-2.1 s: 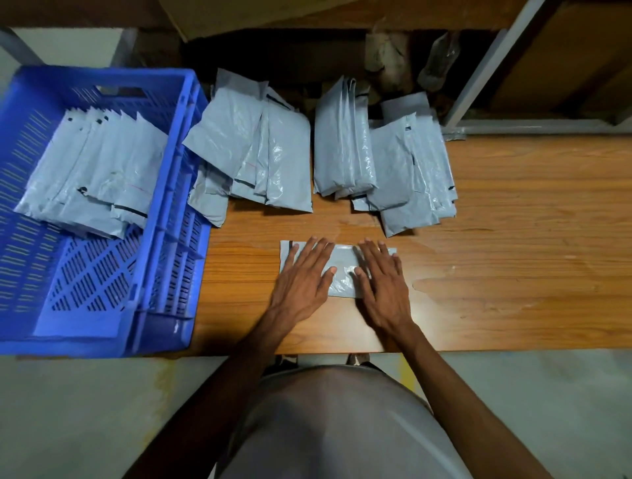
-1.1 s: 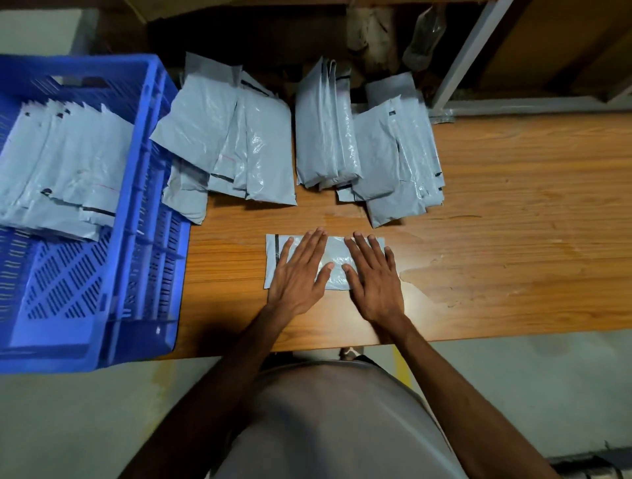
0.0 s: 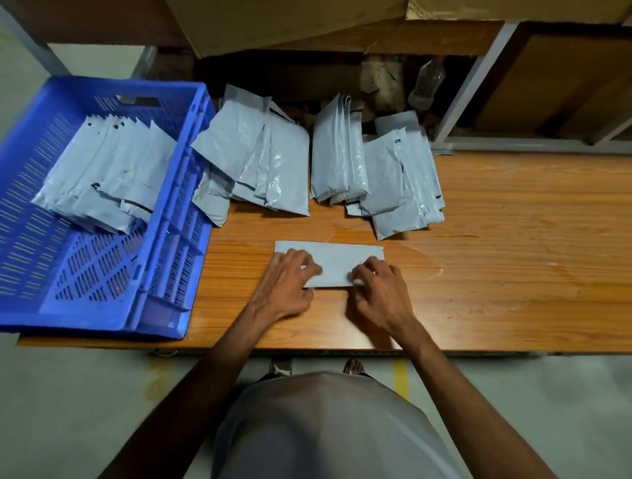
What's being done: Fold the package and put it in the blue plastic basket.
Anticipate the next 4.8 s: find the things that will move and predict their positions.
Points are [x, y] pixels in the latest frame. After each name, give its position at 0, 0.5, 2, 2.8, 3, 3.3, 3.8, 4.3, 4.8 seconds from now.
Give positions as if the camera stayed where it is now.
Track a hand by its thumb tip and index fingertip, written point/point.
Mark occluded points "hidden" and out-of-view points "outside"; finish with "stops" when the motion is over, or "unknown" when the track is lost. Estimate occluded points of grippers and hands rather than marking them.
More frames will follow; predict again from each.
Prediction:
grey plastic mailer package: [330, 264] [329, 264] [327, 265] [319, 269] stops
left hand: [309, 291]/[319, 268] [320, 266]/[316, 241] [314, 255]/[312, 234] [303, 265]/[299, 241] [304, 264]/[300, 239] [304, 264]/[300, 239] [291, 264]/[287, 238] [289, 262]/[286, 236] [303, 259]/[300, 235]
right hand: [356, 293]/[356, 278] [343, 264]/[347, 238] [347, 259]/[350, 240] [321, 264]/[321, 240] [321, 263]/[322, 239] [320, 263]/[321, 240] [301, 263]/[303, 238] [305, 262]/[303, 237] [330, 257]/[332, 233]

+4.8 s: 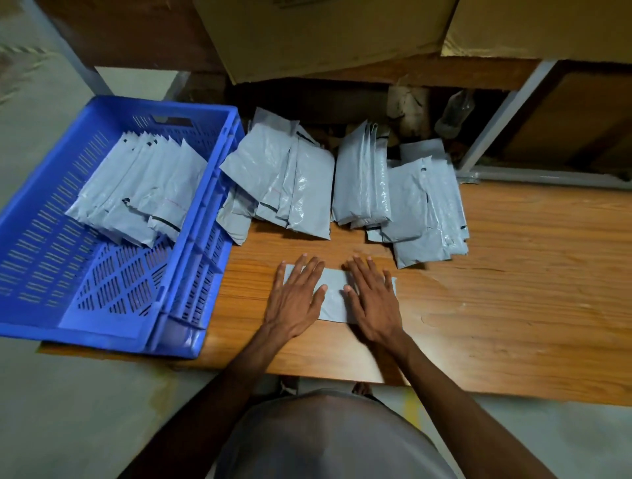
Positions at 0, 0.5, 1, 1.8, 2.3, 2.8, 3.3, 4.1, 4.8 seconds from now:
grey plastic mailer package: [337, 294] [341, 296] [336, 292] [307, 307] [261, 249] [143, 176] [169, 185] [191, 197] [187, 194]
left hand: [322, 285]/[320, 259] [331, 289]/[329, 262] [323, 284]/[306, 262] [312, 305]/[306, 291] [259, 249]/[254, 231] [143, 157]/[134, 153] [156, 181]/[148, 177] [172, 206]/[159, 178] [169, 184]/[160, 169]
right hand: [350, 285]/[353, 259] [359, 292]/[359, 266] [355, 294]/[362, 276] [324, 295]/[321, 284] [291, 222]/[276, 211] [181, 116]/[151, 107] [177, 157]/[164, 146] [184, 163]/[204, 162] [193, 157]/[196, 151]

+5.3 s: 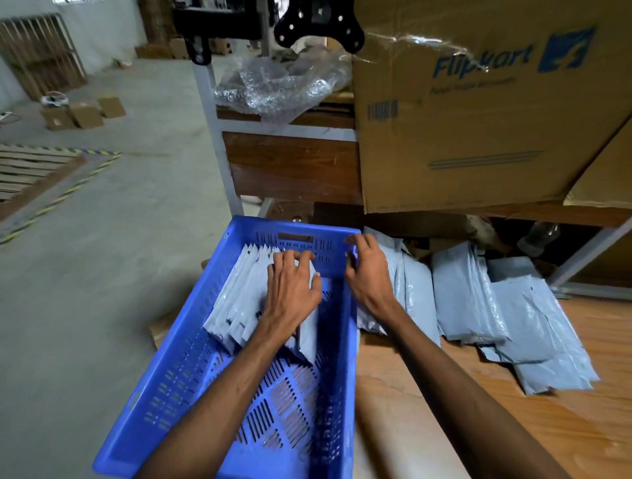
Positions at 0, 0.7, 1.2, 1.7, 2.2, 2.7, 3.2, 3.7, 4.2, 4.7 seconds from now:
grey plastic mailer package: [308, 311] [318, 301] stops
grey plastic mailer package: [459, 292] [459, 292] [460, 298] [488, 346] [518, 458] [488, 450] [492, 453] stops
left hand: [315, 277]/[309, 260] [461, 330]/[452, 313] [467, 352]/[465, 323] [468, 359]/[476, 338] [513, 457]/[505, 417] [490, 444]/[477, 416] [499, 451]/[479, 411] [493, 449]/[479, 408] [495, 448]/[477, 409] [484, 460]/[468, 417]
right hand: [352, 258]/[347, 244] [488, 326]/[484, 307] [484, 327]/[491, 320] [532, 372]/[527, 365] [560, 460]/[557, 463] [533, 464]/[524, 429] [527, 462]/[522, 424] [524, 459]/[517, 421] [525, 459]/[518, 420] [507, 463]/[501, 422]

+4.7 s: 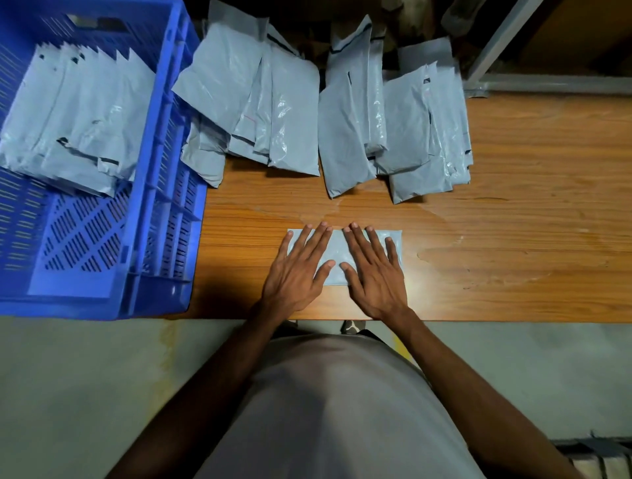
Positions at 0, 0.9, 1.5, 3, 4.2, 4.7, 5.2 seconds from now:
grey plastic mailer package: [344, 258] [343, 257] [347, 252] [345, 243] [334, 269] [335, 253] [333, 250]
left hand: [330, 261]/[325, 228] [329, 260]/[325, 228] [326, 238]/[326, 223] [337, 246]/[334, 214] [315, 260]/[332, 235] [325, 256]/[321, 230] [325, 254]/[320, 224]
right hand: [349, 261]/[353, 230] [353, 255]/[353, 228] [391, 248]/[379, 229] [360, 246]/[362, 216] [361, 259]/[369, 253] [357, 255]/[363, 230] [351, 254]/[351, 224]

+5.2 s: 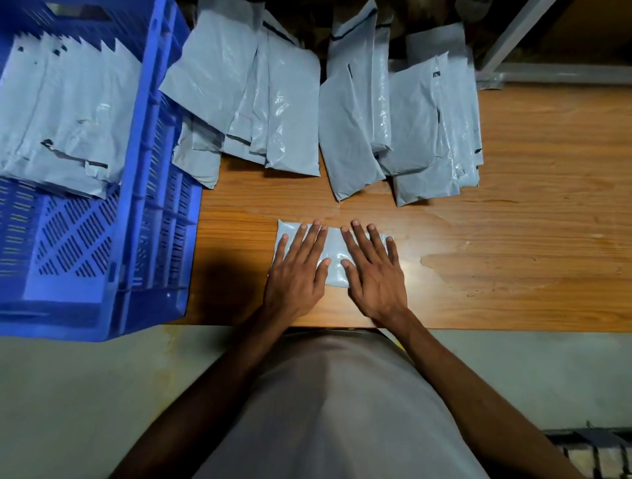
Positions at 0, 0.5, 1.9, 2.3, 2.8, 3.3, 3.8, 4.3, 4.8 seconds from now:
grey plastic mailer package: [333, 257] [333, 256] [130, 147] outside [89, 118] [119, 119] [124, 125] stops
left hand: [324, 260]/[319, 228] [326, 260]/[321, 229] [115, 116]/[104, 111] outside [88, 115]/[71, 116] [119, 132]/[89, 104] [135, 149]/[92, 100] [133, 160]/[91, 97] [98, 112]/[83, 82]
right hand: [351, 260]/[352, 229] [349, 260]/[350, 229] [186, 66]/[153, 56] [31, 4]/[9, 5] [95, 62]/[81, 51] [106, 56]/[146, 53] [119, 69]/[136, 87] [121, 73]/[137, 80] [119, 79]/[125, 52]

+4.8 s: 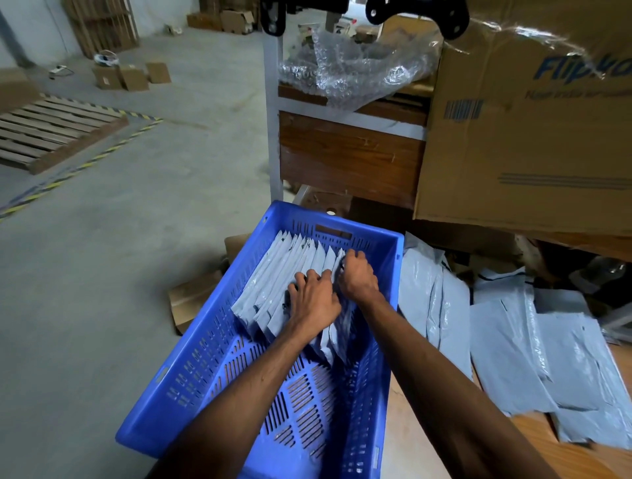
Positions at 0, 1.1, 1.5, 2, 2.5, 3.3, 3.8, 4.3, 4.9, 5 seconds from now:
grey plastic mailer package: [455, 318] [455, 318] [454, 323] [484, 381] outside outside outside outside outside outside
left hand: [334, 294]/[327, 272] [448, 335]/[443, 311] [462, 362]/[445, 345] [505, 418]/[498, 400] outside/[509, 465] outside/[479, 442] [492, 474]/[482, 433] stops
right hand: [342, 273]/[349, 257] [475, 343]/[468, 321] [469, 378]/[463, 353] [538, 461]/[527, 423] outside outside/[518, 454] outside/[515, 444] outside/[512, 443] outside/[511, 446] outside/[520, 450]

